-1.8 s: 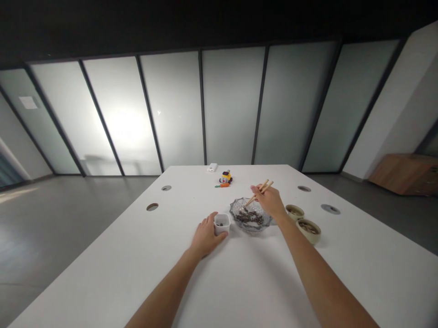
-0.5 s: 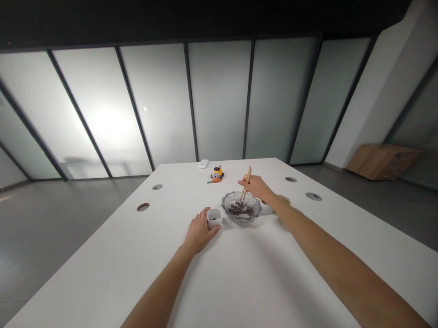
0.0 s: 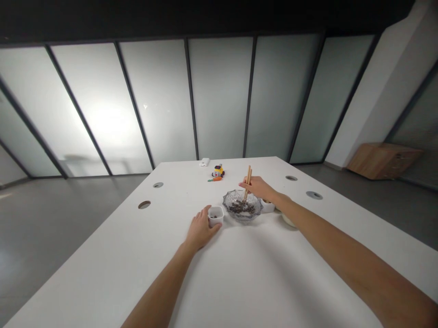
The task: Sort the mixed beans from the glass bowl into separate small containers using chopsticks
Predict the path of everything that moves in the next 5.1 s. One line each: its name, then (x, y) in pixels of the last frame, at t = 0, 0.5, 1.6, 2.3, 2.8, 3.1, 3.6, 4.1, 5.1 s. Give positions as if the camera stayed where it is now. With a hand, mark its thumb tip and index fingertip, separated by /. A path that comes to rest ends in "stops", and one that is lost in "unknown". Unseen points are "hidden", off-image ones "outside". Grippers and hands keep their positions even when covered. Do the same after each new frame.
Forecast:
pair of wooden chopsticks: (247, 185) (253, 187) (254, 183) (256, 191) (259, 195) (260, 197) (259, 196) (249, 200) (250, 186)
right hand: (239, 183)/(245, 189) (244, 185)/(249, 192) (243, 182)/(242, 185) (248, 184)/(256, 194) (251, 190)/(257, 199) (252, 191)/(259, 201) (253, 191)/(256, 201) (239, 196)/(237, 202) (244, 183)/(243, 189)

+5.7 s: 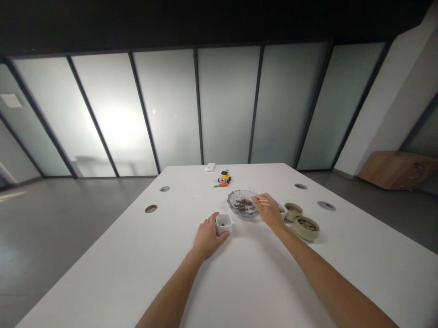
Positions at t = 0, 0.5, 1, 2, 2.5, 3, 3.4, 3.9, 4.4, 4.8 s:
pair of wooden chopsticks: (258, 200) (256, 201) (258, 203) (259, 203) (254, 213) (260, 197) (256, 195) (256, 198) (260, 208) (265, 207)
right hand: (254, 197)/(252, 203) (251, 197)/(250, 203) (252, 199)/(251, 203) (253, 199)/(252, 204) (246, 208)/(246, 214) (254, 192)/(254, 197) (249, 192)/(250, 198) (249, 194)/(249, 199) (253, 201)/(252, 206) (257, 202)/(255, 207)

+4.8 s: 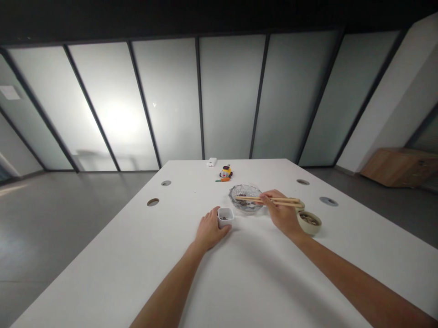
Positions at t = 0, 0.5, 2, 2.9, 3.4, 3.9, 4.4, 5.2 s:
pair of wooden chopsticks: (268, 200) (260, 193) (264, 208) (257, 195) (259, 197) (256, 198) stops
right hand: (260, 195)/(258, 201) (255, 190)/(254, 194) (256, 203)/(253, 209) (251, 192)/(250, 197) (253, 193)/(253, 198) (250, 195)/(249, 200) stops

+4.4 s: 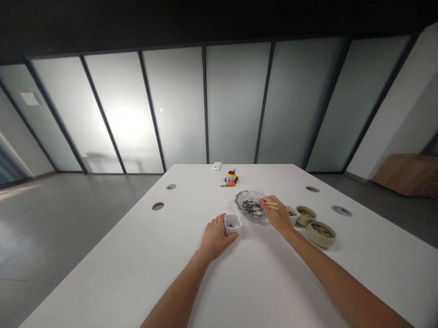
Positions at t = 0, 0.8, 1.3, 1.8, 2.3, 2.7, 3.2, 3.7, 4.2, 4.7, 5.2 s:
pair of wooden chopsticks: (264, 204) (263, 204) (268, 206) (278, 193) (276, 196) (274, 203) (276, 204) stops
right hand: (260, 200)/(258, 204) (258, 200)/(256, 205) (262, 200)/(259, 205) (274, 186)/(272, 193) (267, 190)/(265, 198) (268, 199)/(266, 204) (268, 201)/(267, 206) (268, 202)/(265, 206) (267, 202)/(265, 206) (266, 202)/(264, 207) (269, 200)/(267, 204)

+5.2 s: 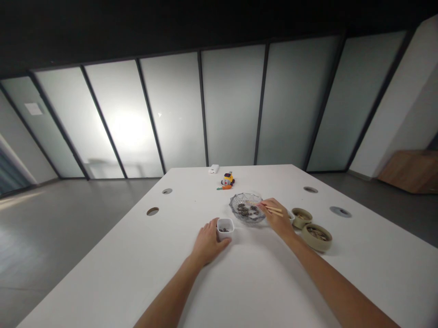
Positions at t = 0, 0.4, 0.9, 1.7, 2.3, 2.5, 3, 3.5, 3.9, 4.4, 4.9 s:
pair of wooden chopsticks: (268, 209) (264, 200) (267, 200) (267, 203) (269, 202) (270, 197) (267, 199) (263, 207) (263, 209) stops
right hand: (259, 204)/(259, 207) (256, 194)/(256, 200) (259, 194)/(260, 203) (260, 201)/(259, 206) (261, 196)/(261, 202) (261, 190)/(260, 196) (259, 193)/(258, 200) (256, 203)/(254, 207) (256, 205)/(255, 210) (254, 205)/(252, 210) (253, 207)/(252, 211)

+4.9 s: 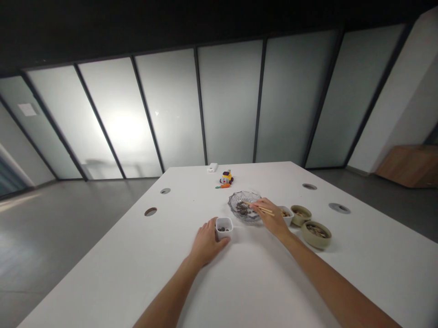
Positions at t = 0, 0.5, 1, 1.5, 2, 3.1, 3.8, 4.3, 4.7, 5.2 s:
right hand: (251, 205)/(251, 209) (252, 204)/(251, 208) (253, 203)/(251, 208) (252, 204)/(250, 209) (252, 203)/(250, 207) (253, 199)/(254, 207) (252, 201)/(251, 207) (252, 202)/(251, 209) (254, 201)/(253, 207) (254, 194)/(254, 202)

